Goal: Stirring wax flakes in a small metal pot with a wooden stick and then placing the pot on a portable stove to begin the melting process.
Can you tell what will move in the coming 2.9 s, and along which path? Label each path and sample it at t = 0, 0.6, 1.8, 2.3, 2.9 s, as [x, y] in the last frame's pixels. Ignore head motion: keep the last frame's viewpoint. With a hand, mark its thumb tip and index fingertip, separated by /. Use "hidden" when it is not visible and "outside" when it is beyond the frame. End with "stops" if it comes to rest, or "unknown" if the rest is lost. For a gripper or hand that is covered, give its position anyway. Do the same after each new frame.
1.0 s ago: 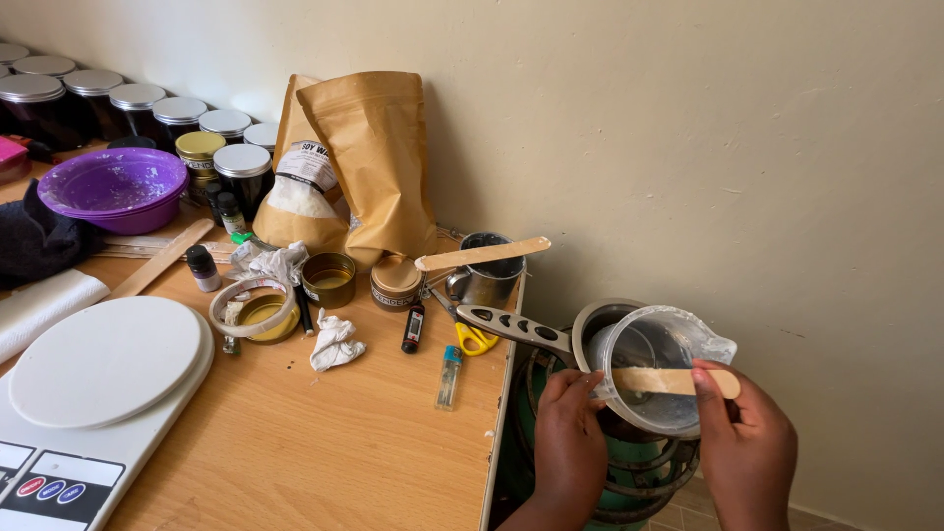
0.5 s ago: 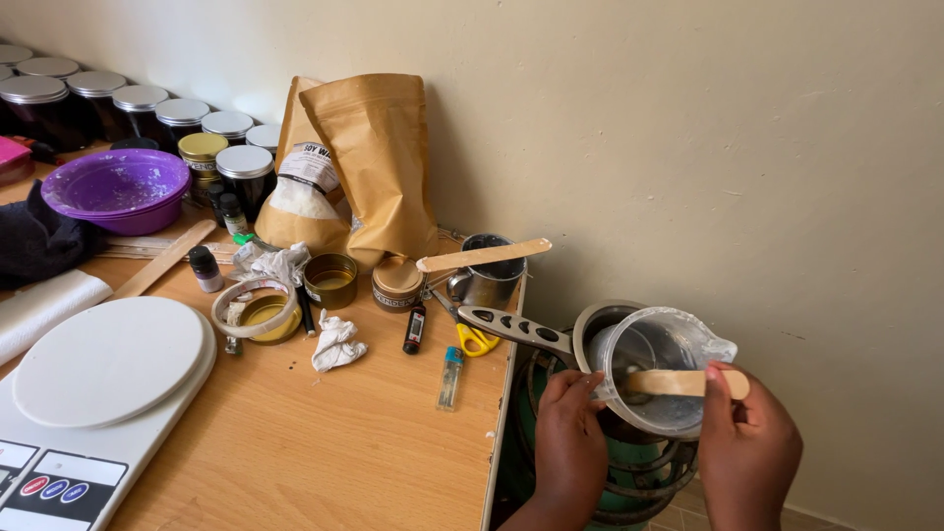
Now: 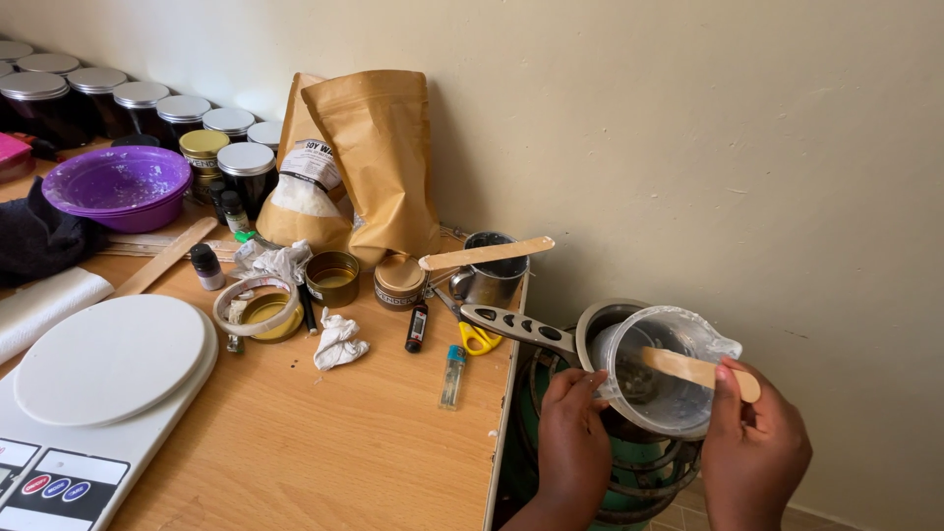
clear plastic measuring jug: [667, 369] [653, 345] [640, 354] stops
wooden stirring stick: [699, 373] [687, 375] [668, 343] stops
left hand: [583, 404]/[605, 371] [591, 394]/[603, 365] [604, 384]/[588, 358] [595, 385]/[590, 351] [593, 385]/[590, 350]
right hand: [727, 373]/[722, 364] [720, 368]/[710, 367] [681, 312]/[667, 298] [692, 321]/[668, 312] [692, 322]/[666, 312]

